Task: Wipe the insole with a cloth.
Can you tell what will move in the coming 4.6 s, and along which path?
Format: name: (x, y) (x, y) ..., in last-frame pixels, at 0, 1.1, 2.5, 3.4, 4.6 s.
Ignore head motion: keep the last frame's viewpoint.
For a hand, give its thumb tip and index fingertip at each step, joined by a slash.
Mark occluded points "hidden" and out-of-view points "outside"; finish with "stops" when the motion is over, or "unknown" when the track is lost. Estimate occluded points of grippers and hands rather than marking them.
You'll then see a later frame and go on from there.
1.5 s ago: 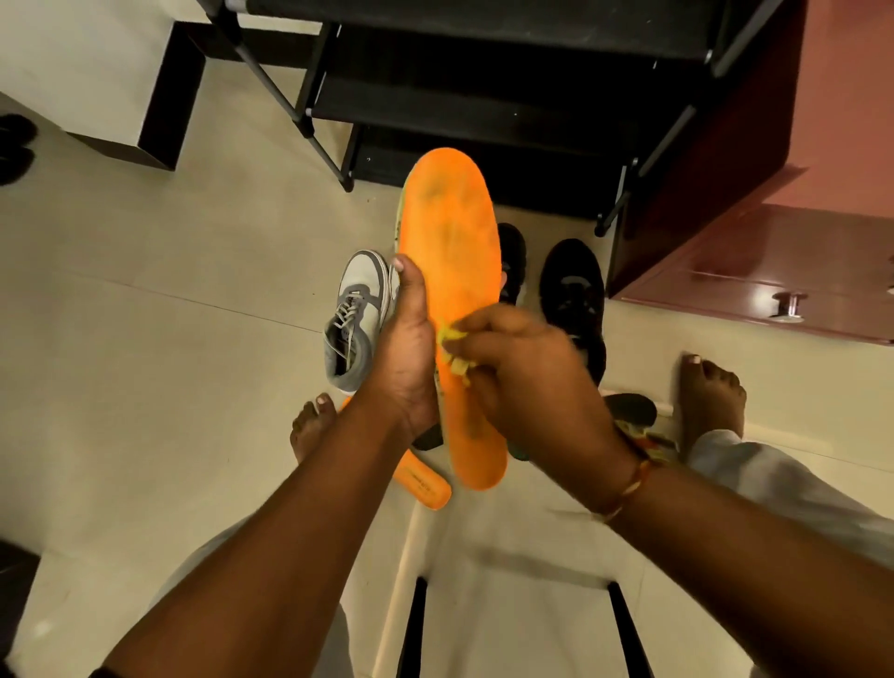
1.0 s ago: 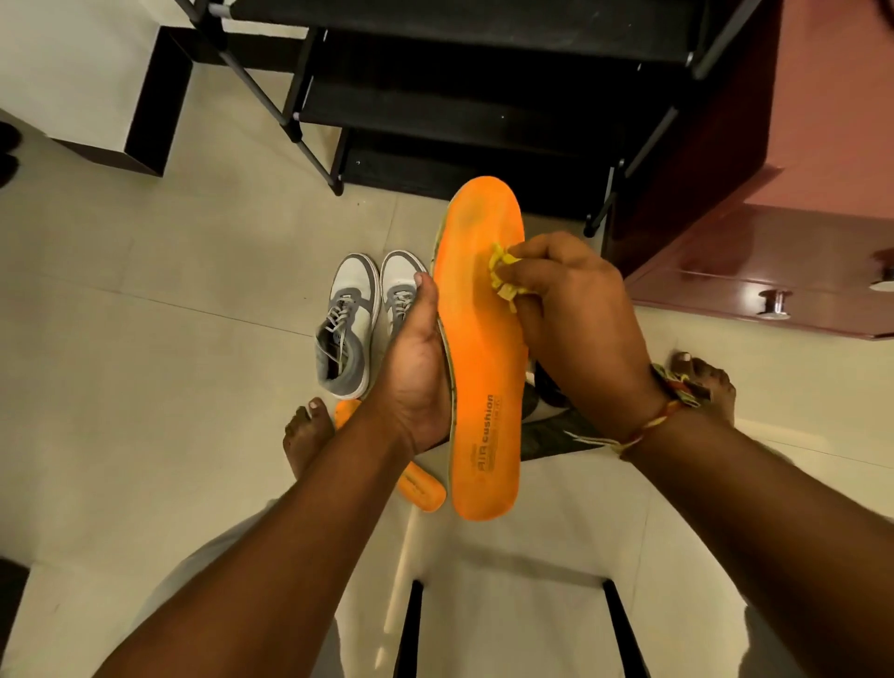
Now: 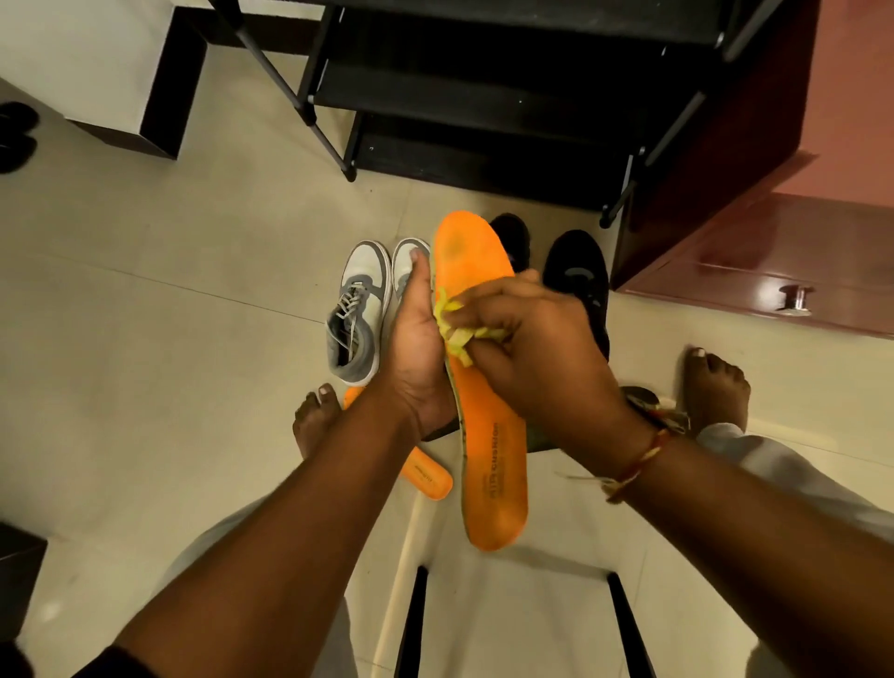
orange insole: (482, 384) (501, 389) (487, 394) (472, 378) (455, 349)
yellow cloth: (461, 331) (533, 246) (497, 268) (459, 316) (460, 309)
left hand: (419, 253)/(513, 275) (487, 276)/(544, 304) (474, 267)/(535, 294) (411, 243)/(517, 266) (377, 235)/(486, 240)
right hand: (472, 333)/(449, 312) (538, 257)/(525, 238) (508, 275)/(492, 253) (466, 327)/(446, 302) (473, 327)/(456, 307)

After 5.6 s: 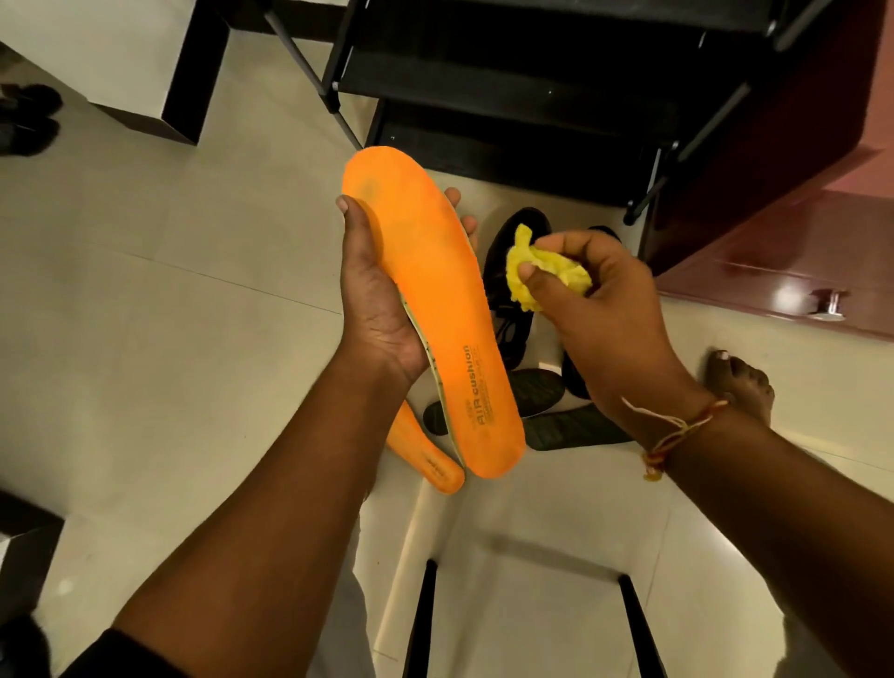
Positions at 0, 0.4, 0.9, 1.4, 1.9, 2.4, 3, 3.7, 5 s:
orange insole: (440, 305) (458, 300) (507, 235) (515, 230) (453, 203) (393, 205) (432, 212) (532, 241) (597, 306)
yellow cloth: (542, 271) (504, 294) (519, 286) (556, 252) (524, 285) (516, 305) (479, 334) (545, 266) (698, 166)
left hand: (350, 203)/(439, 202) (364, 205)/(461, 209) (446, 240)/(530, 254) (476, 240)/(544, 250) (441, 221)/(495, 227) (376, 213)/(439, 197) (376, 217)/(473, 210) (496, 247)/(560, 268) (567, 315)/(578, 275)
right hand: (526, 267)/(536, 245) (489, 296)/(493, 272) (523, 294)/(509, 251) (565, 255)/(556, 225) (525, 295)/(515, 264) (516, 310)/(509, 282) (481, 342)/(470, 312) (549, 276)/(537, 243) (687, 161)/(703, 143)

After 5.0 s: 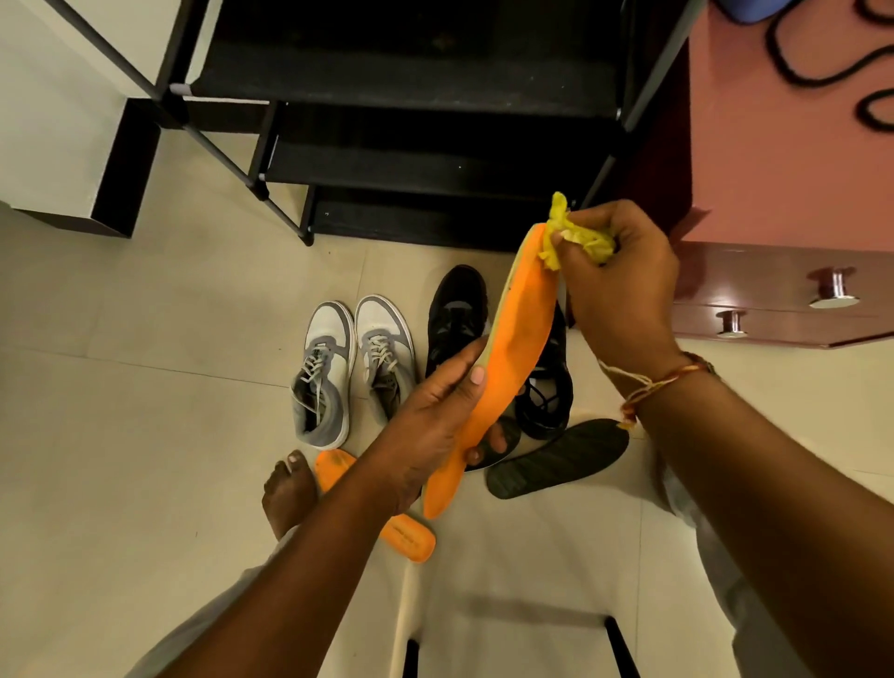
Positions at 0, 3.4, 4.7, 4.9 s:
orange insole: (506, 366) (411, 514) stops
orange insole: (395, 527) (327, 485) (383, 293) (452, 292)
yellow cloth: (571, 235) (423, 469) (401, 419) (458, 325)
left hand: (484, 376)/(492, 336) (346, 505)/(336, 511) (353, 321)/(435, 324) (417, 341)/(483, 337)
right hand: (562, 232)/(571, 216) (420, 468)/(420, 448) (417, 423)/(383, 399) (475, 329)/(449, 306)

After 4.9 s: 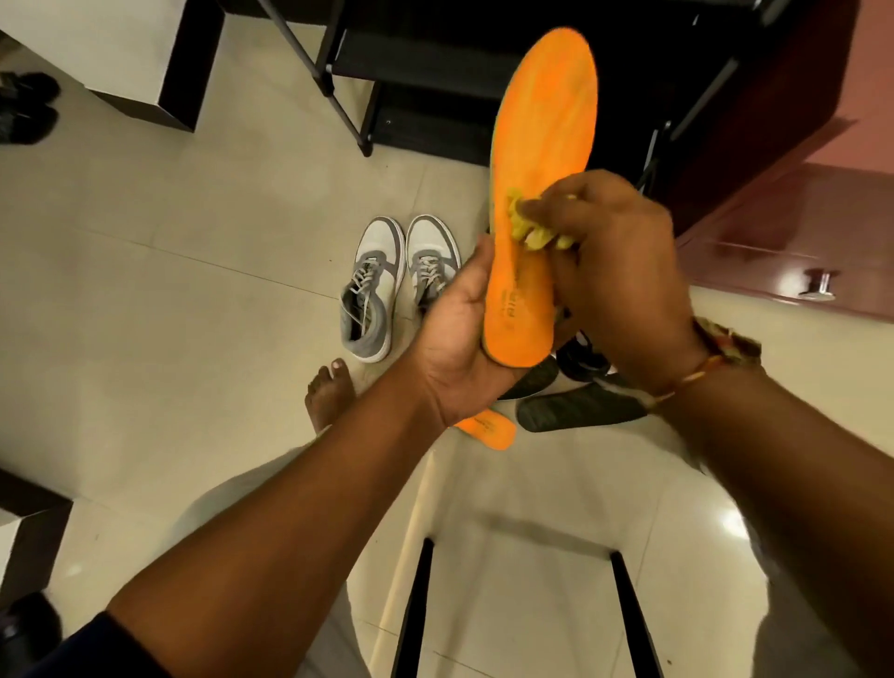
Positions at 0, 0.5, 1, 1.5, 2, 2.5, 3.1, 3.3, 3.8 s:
orange insole: (532, 193) (442, 172) (497, 155) (499, 152) (477, 188) (470, 207) (505, 217) (503, 213) (494, 215)
yellow cloth: (535, 226) (450, 303) (493, 254) (492, 251) (486, 233) (480, 262) (500, 265) (484, 268) (474, 262)
left hand: (488, 242)/(557, 246) (408, 198)/(503, 221) (438, 213)/(511, 221) (450, 214)/(521, 229) (446, 219)/(507, 218) (435, 230)/(494, 224) (465, 242)/(519, 246) (463, 240)/(521, 241) (459, 235)/(515, 234)
right hand: (555, 231)/(527, 207) (461, 329)/(439, 315) (510, 263)/(496, 257) (510, 261)/(498, 244) (503, 236)/(493, 188) (491, 303)/(459, 241) (504, 277)/(489, 244) (505, 282)/(482, 248) (499, 276)/(480, 251)

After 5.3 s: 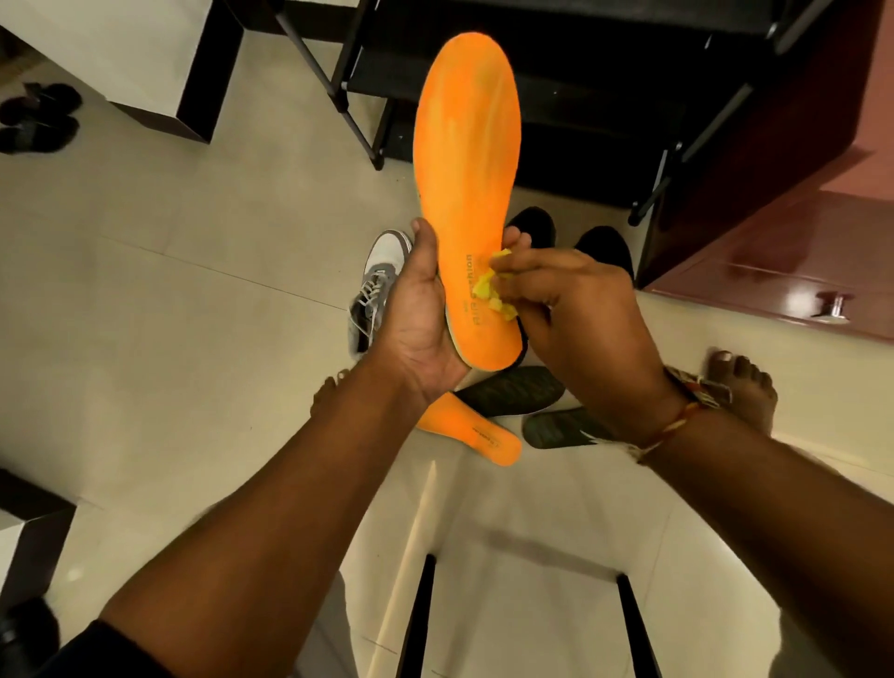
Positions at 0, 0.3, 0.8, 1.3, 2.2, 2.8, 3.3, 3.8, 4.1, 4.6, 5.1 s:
orange insole: (468, 204) (459, 216) (521, 263) (492, 275) (512, 300) (516, 296) (527, 354) (523, 370) (522, 379) (518, 375) (497, 344)
yellow cloth: (492, 288) (456, 338) (523, 233) (469, 311) (513, 264) (542, 239) (533, 245) (506, 266) (495, 279) (511, 251) (489, 310)
left hand: (431, 223)/(523, 243) (423, 222)/(512, 243) (485, 252)/(543, 263) (441, 230)/(532, 259) (461, 232)/(550, 257) (462, 236)/(538, 254) (481, 240)/(539, 249) (459, 241)/(554, 265) (472, 245)/(555, 278) (491, 256)/(562, 280) (444, 223)/(516, 252)
right hand: (512, 295)/(497, 285) (475, 346)/(453, 336) (532, 257)/(526, 228) (492, 320)/(466, 309) (525, 301)/(511, 272) (554, 262)/(540, 245) (551, 274)/(536, 250) (519, 290)/(502, 278) (518, 298)/(499, 281) (524, 275)/(509, 259) (507, 327)/(492, 317)

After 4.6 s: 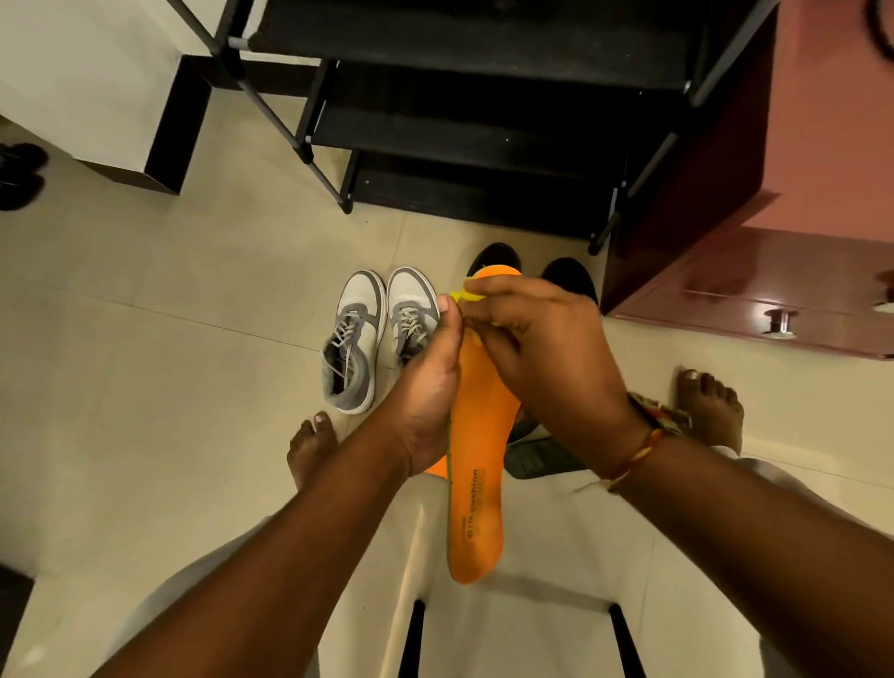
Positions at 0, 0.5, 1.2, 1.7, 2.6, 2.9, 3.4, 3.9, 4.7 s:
orange insole: (482, 417) (461, 386) (456, 383) (489, 409) (487, 430) (488, 418) (492, 396) (460, 350) (367, 293)
yellow cloth: (465, 298) (449, 355) (461, 352) (500, 283) (470, 297) (499, 280) (488, 288) (473, 308) (458, 341)
left hand: (447, 303)/(518, 320) (400, 274)/(474, 296) (395, 272)/(462, 288) (440, 293)/(491, 302) (468, 310)/(497, 310) (469, 309)/(503, 312) (433, 286)/(488, 298) (378, 268)/(447, 278) (260, 259)/(336, 243)
right hand: (478, 321)/(464, 305) (468, 370)/(452, 361) (479, 363)/(464, 354) (514, 297)/(502, 287) (487, 311)/(471, 302) (515, 294)/(500, 281) (504, 306)/(491, 296) (490, 324)/(475, 312) (472, 365)/(461, 352)

